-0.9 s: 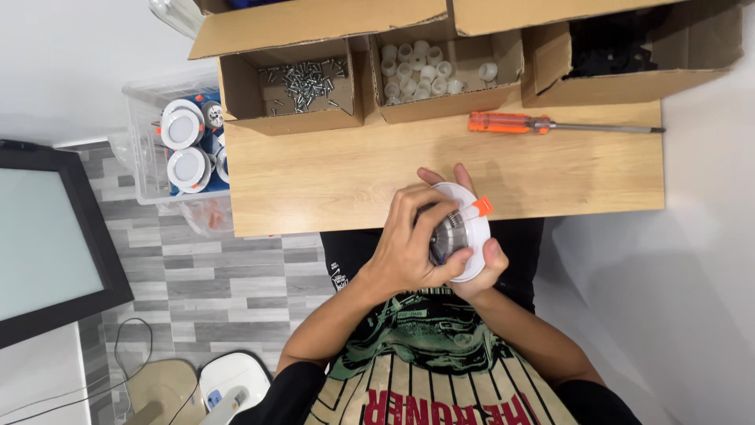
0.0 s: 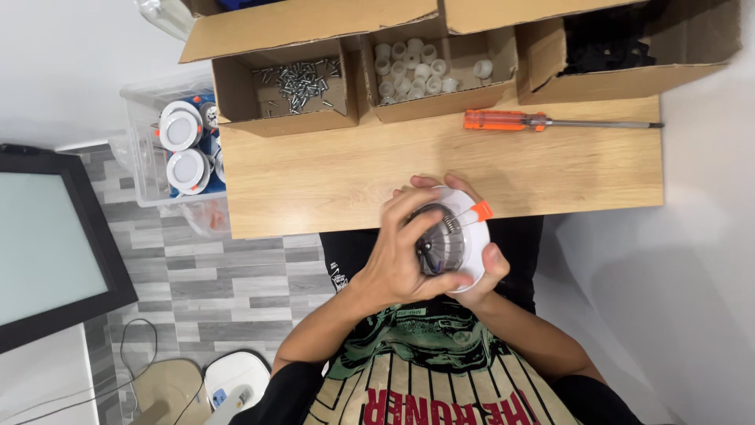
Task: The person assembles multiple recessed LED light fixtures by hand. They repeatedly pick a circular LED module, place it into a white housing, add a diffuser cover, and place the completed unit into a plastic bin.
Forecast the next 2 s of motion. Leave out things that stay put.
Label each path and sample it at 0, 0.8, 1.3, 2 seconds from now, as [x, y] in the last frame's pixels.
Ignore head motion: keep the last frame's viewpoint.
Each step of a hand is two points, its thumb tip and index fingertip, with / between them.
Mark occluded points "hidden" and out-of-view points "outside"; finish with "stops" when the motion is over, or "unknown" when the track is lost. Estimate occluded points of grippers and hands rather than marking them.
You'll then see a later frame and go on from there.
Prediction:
round white LED downlight with orange clips: [452, 240] [431, 271] [417, 237] [210, 182]
left hand: [474, 289]/[446, 216] [431, 311]/[430, 248] [403, 253]/[409, 206] [174, 199]/[193, 187]
right hand: [499, 248]/[455, 175] [499, 282]/[444, 242] [475, 229]/[431, 206] [428, 199]/[424, 178]

